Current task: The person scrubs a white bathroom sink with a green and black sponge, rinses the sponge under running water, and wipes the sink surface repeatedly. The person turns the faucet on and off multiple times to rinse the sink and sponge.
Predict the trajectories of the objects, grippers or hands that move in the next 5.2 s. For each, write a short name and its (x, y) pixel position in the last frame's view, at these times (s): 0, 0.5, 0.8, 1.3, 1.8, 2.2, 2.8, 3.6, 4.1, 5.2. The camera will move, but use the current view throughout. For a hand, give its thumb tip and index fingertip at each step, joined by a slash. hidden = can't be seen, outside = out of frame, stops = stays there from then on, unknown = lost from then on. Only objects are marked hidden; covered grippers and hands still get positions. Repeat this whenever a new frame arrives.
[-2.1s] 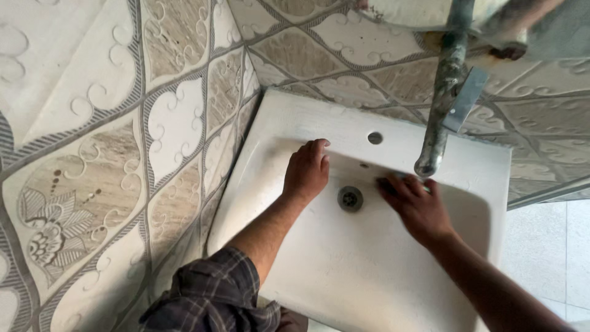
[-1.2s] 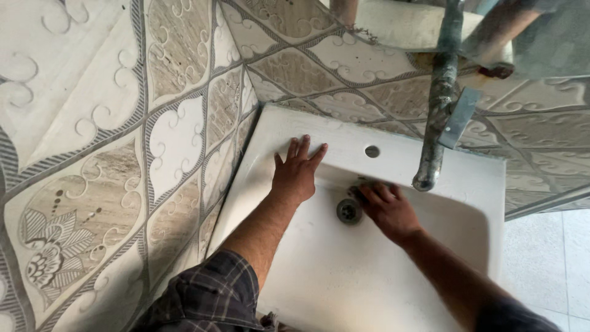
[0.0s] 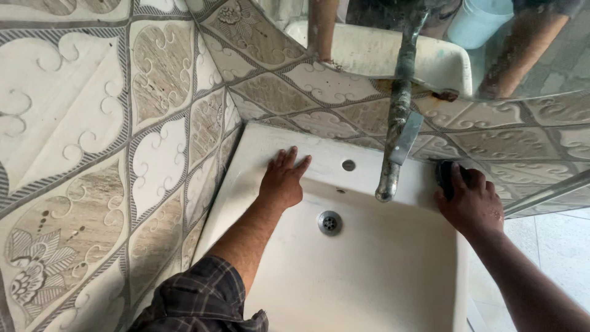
green and black scrub sponge: (450, 178) (412, 172) (333, 157) (359, 154) (321, 157) (267, 135) (256, 128) (240, 158) (237, 171) (249, 141)
left hand: (289, 183)/(309, 157) (281, 179)/(283, 148) (285, 176)/(274, 144) (309, 175)/(310, 146) (347, 173)/(339, 146) (290, 145)/(271, 132) (280, 136)/(264, 126) (260, 171)/(244, 151) (255, 185)/(243, 165) (265, 153)/(251, 136)
right hand: (431, 190)/(451, 160) (396, 187)/(403, 161) (325, 171)/(331, 143) (352, 171)/(353, 150) (386, 206)/(399, 172) (383, 209)/(401, 175) (385, 210)/(390, 167) (353, 196)/(351, 163) (359, 193)/(355, 159) (357, 191)/(355, 157)

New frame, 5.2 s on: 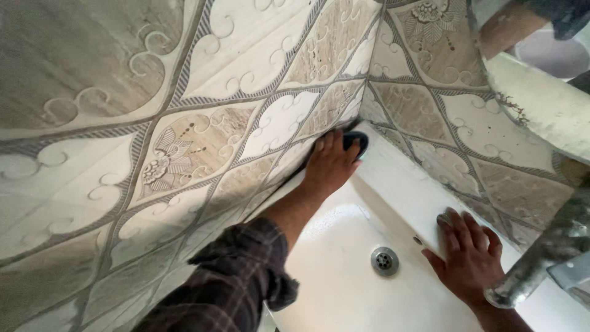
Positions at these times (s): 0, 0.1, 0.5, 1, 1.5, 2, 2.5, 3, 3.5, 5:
green and black scrub sponge: (350, 144) (359, 129) (337, 157) (296, 191) (280, 200) (278, 199) (282, 189) (282, 201) (279, 215) (272, 251)
left hand: (358, 164)/(355, 141) (368, 152)/(364, 132) (345, 176)/(344, 153) (302, 211)/(304, 188) (286, 220)/(287, 199) (284, 221)/(283, 198) (290, 210)/(287, 187) (289, 221)/(285, 201) (286, 238)/(284, 218) (286, 271)/(276, 248)
right hand: (427, 253)/(445, 219) (426, 252)/(445, 219) (424, 250)/(442, 218) (425, 248)/(443, 214) (426, 241)/(442, 206) (424, 235)/(442, 198) (424, 234)/(441, 200) (428, 236)/(443, 199) (420, 237)/(439, 201) (385, 232)/(383, 180)

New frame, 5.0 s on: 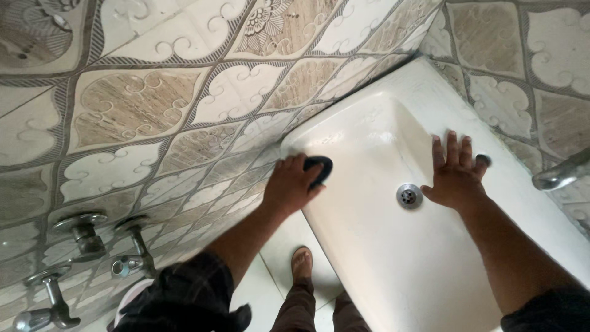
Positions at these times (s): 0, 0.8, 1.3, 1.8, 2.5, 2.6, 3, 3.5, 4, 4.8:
green and black scrub sponge: (315, 170) (349, 229) (350, 248) (349, 248) (355, 238) (340, 207) (359, 252) (338, 220) (316, 172) (361, 237)
left hand: (324, 190)/(320, 169) (351, 250)/(353, 224) (349, 275)/(355, 248) (351, 273)/(354, 245) (348, 253)/(347, 235) (341, 226)/(339, 209) (356, 276)/(355, 254) (337, 242)/(336, 220) (320, 191)/(316, 172) (360, 258)/(362, 234)
right hand: (423, 189)/(439, 137) (377, 200)/(389, 178) (380, 240)/(392, 210) (380, 241)/(392, 211) (384, 244)/(393, 214) (383, 245)/(393, 215) (385, 247)/(394, 220) (384, 248)/(394, 221) (382, 250)/(393, 225) (380, 254)/(390, 235)

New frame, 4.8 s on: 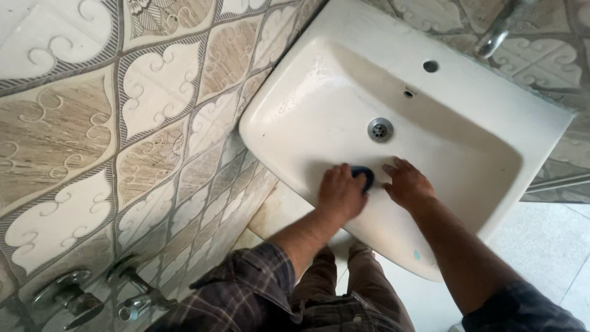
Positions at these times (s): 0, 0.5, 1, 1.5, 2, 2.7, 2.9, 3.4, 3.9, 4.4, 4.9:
green and black scrub sponge: (360, 179) (330, 142) (300, 131) (308, 139) (358, 177) (333, 152) (333, 152) (327, 143) (364, 202) (324, 174) (337, 167)
left hand: (367, 198)/(360, 176) (337, 161)/(332, 138) (309, 152)/(307, 131) (314, 157)/(312, 137) (361, 196)/(359, 176) (337, 171)/(336, 146) (336, 171)/(336, 146) (334, 163)/(331, 139) (353, 220)/(356, 204) (307, 158)/(317, 149) (294, 135)/(299, 124)
right hand: (384, 187)/(385, 165) (373, 185)/(381, 168) (394, 198)/(399, 185) (401, 209)/(398, 198) (384, 205)/(384, 193) (384, 204)/(386, 193) (384, 201)/(387, 189) (382, 201)/(384, 189) (359, 187)/(378, 188) (303, 170)/(330, 156) (319, 178)/(340, 151)

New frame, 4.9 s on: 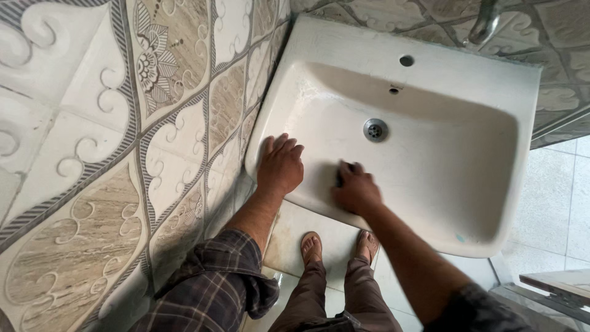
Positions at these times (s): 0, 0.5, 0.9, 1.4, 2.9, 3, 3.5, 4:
green and black scrub sponge: (347, 177) (413, 192) (370, 186) (325, 179) (449, 220) (395, 208) (462, 207) (460, 217)
left hand: (298, 160)/(299, 148) (319, 172)/(311, 163) (309, 168)/(312, 162) (307, 166)/(309, 160) (316, 167)/(311, 171) (315, 168)/(310, 171) (323, 172)/(315, 174) (401, 228)/(389, 216)
right hand: (333, 192)/(343, 160) (397, 208)/(407, 175) (357, 195)/(364, 175) (317, 189)/(323, 174) (432, 230)/(444, 203) (385, 218)/(388, 193) (451, 226)/(456, 195) (447, 232)/(451, 212)

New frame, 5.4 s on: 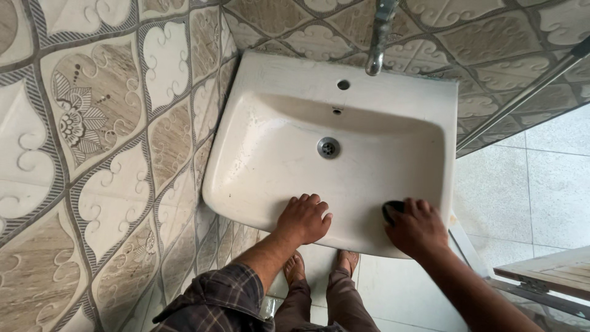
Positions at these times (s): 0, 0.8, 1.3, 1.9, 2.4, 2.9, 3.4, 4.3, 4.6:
green and black scrub sponge: (395, 212) (399, 202) (381, 193) (409, 215) (380, 208) (410, 206) (364, 215) (428, 170) (420, 222)
left hand: (329, 215)/(324, 206) (328, 208)/(326, 193) (327, 206)/(324, 198) (328, 199)/(322, 200) (327, 201)/(322, 203) stops
right hand: (386, 223)/(394, 210) (389, 215)/(401, 204) (376, 206)/(385, 197) (405, 232)/(407, 212) (372, 222)/(383, 214) (401, 221)/(402, 202) (356, 227)/(359, 212) (420, 190)/(417, 166) (407, 232)/(412, 203)

